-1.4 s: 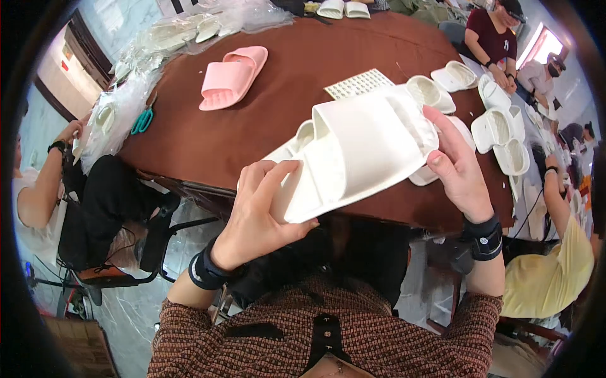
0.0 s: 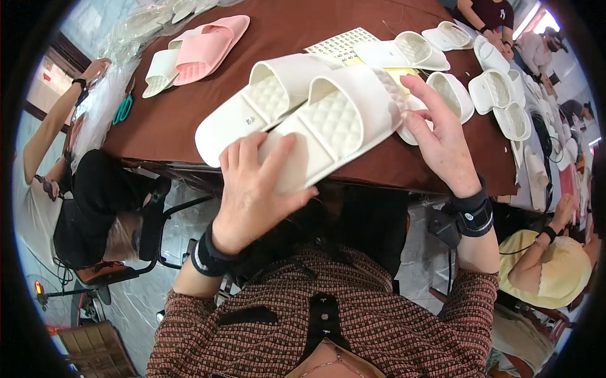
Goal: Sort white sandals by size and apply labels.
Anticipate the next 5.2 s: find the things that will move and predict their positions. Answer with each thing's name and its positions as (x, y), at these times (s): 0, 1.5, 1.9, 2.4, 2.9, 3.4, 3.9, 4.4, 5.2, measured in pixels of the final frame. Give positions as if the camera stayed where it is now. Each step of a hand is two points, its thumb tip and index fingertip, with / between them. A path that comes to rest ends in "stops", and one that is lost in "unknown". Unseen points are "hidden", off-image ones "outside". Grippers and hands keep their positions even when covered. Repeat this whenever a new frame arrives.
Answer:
white slide sandal: (331, 128) (324, 103) (325, 102) (316, 97) stops
white slide sandal: (258, 104) (258, 100) (260, 99) (259, 90) (259, 89) (264, 88) (263, 92) (258, 90) (253, 93)
left hand: (298, 193)/(290, 138) (258, 143)/(255, 123) (262, 142)/(266, 121) (267, 144)/(272, 121) (275, 145)/(282, 124) stops
right hand: (405, 113)/(403, 80) (354, 79)/(350, 50) (355, 78)/(352, 50) (340, 66)/(335, 41) (404, 78)/(396, 68) (437, 94)/(429, 83) (419, 83)/(411, 70) (383, 87)/(372, 76) (399, 79)/(390, 71)

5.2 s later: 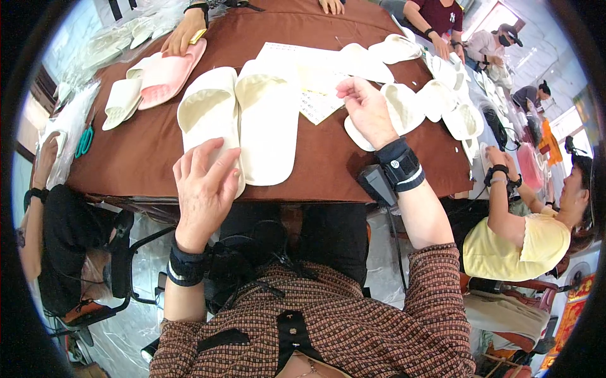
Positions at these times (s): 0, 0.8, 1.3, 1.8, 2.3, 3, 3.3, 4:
white slide sandal: (269, 121) (269, 121) (268, 113) (278, 109) (276, 107) (259, 103) (249, 96) (249, 88)
white slide sandal: (210, 128) (211, 120) (191, 108) stops
yellow size-sticker sheet: (315, 74) (315, 74) (302, 72) (336, 89) (325, 87) (320, 81) (308, 82) (319, 124)
left hand: (230, 173)/(235, 151) (232, 177)/(234, 154) (270, 192)/(270, 155) (264, 189)/(264, 147) (285, 176)/(292, 143) (270, 159)/(275, 128) (258, 148)/(263, 114) (275, 154)/(288, 122)
right hand: (348, 98)/(338, 90) (324, 89)/(320, 74) (320, 97)/(321, 89) (379, 94)/(375, 89) (330, 106)/(331, 101) (303, 113)/(307, 96) (302, 98)/(304, 92) (356, 151)/(350, 143)

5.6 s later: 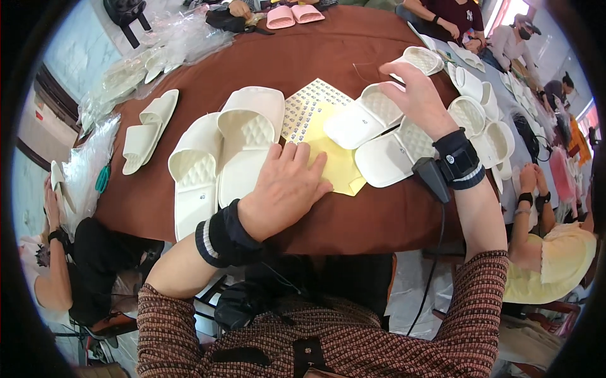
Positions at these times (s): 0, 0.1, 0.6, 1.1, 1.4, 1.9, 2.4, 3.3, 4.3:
yellow size-sticker sheet: (334, 156) (332, 156) (332, 157) (328, 165) (331, 164) (328, 166) (329, 165) (294, 170) (294, 170)
left hand: (324, 184)/(320, 159) (323, 184)/(318, 160) (328, 188)/(319, 166) (315, 149)/(313, 138) (314, 151)/(316, 134) (313, 152)/(316, 136) (313, 152)/(316, 134) (209, 155)/(218, 140) (239, 193)/(249, 175)
right hand: (383, 87)/(385, 71) (351, 86)/(348, 78) (324, 107)/(317, 103) (323, 110)/(318, 102) (324, 112)/(318, 103) (324, 113)/(316, 103) (324, 114)/(316, 102) (304, 135)/(291, 116) (272, 169)/(265, 157)

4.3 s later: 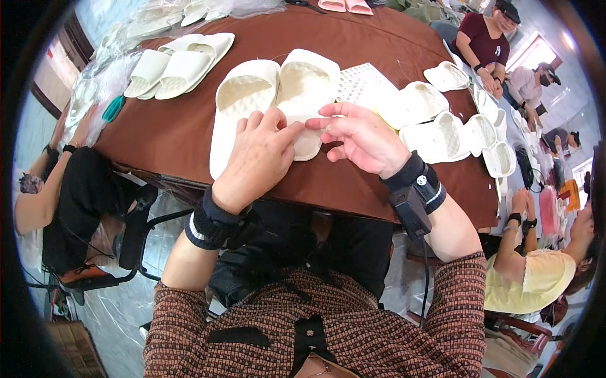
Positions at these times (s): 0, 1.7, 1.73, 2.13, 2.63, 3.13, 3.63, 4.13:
right hand: (329, 124)/(321, 112) (329, 141)/(313, 130) (329, 141)/(313, 130) (328, 146)/(314, 137) (326, 147)/(313, 140) (325, 145)/(312, 137) (329, 146)/(315, 141) (330, 146)/(318, 142)

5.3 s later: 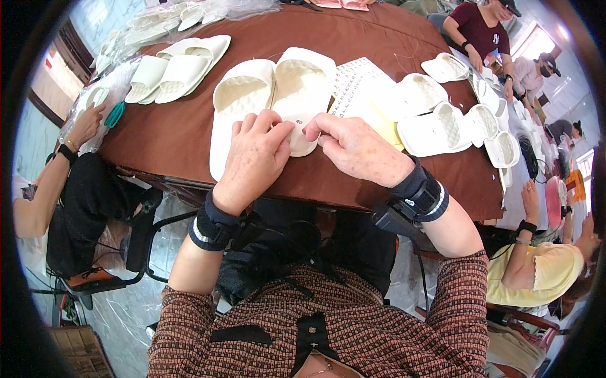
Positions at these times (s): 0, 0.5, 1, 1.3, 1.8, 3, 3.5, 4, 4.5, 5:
white slide sandal: (301, 98) (301, 98) (301, 98) (301, 98) (298, 101) (309, 130) (312, 122) (334, 130) (381, 168) (413, 158)
white slide sandal: (238, 110) (238, 110) (238, 110) (238, 110) (236, 112) (240, 123) (233, 134) (223, 117) (301, 117) (340, 96)
small size 40 sticker: (299, 122) (299, 122) (299, 122) (299, 122) (298, 122) (321, 150) (328, 148) (354, 163) (391, 193) (421, 175)
left hand: (282, 141)/(289, 128) (281, 140)/(290, 128) (282, 141)/(291, 128) (282, 142)/(291, 128) (274, 141)/(281, 130) (222, 167)/(230, 164) (205, 187)/(211, 173) (192, 198)/(197, 177) (265, 199)/(263, 175) (303, 160)/(299, 138)
right hand: (325, 136)/(315, 133) (328, 139)/(314, 134) (332, 135)/(318, 128) (331, 126)/(315, 120) (332, 112)/(318, 108) (320, 83)/(304, 70) (327, 75)/(309, 55) (354, 75)/(338, 52) (374, 114)/(355, 89) (404, 100)/(397, 78)

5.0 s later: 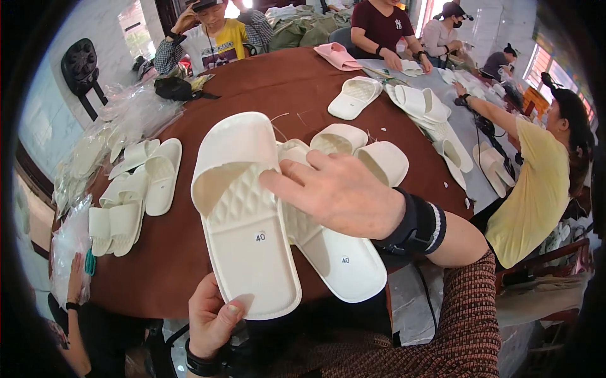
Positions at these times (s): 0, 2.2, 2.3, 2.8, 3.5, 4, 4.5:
nested pair of off-white sandals: (130, 210) (132, 211) (133, 213) (137, 204) (128, 211) (120, 228) (189, 209)
left hand: (234, 297)/(230, 268) (121, 253)/(119, 249) (119, 252)/(123, 249) (120, 240)/(125, 235) (118, 232)/(120, 226) (115, 286)/(110, 270) (163, 286)/(155, 253)

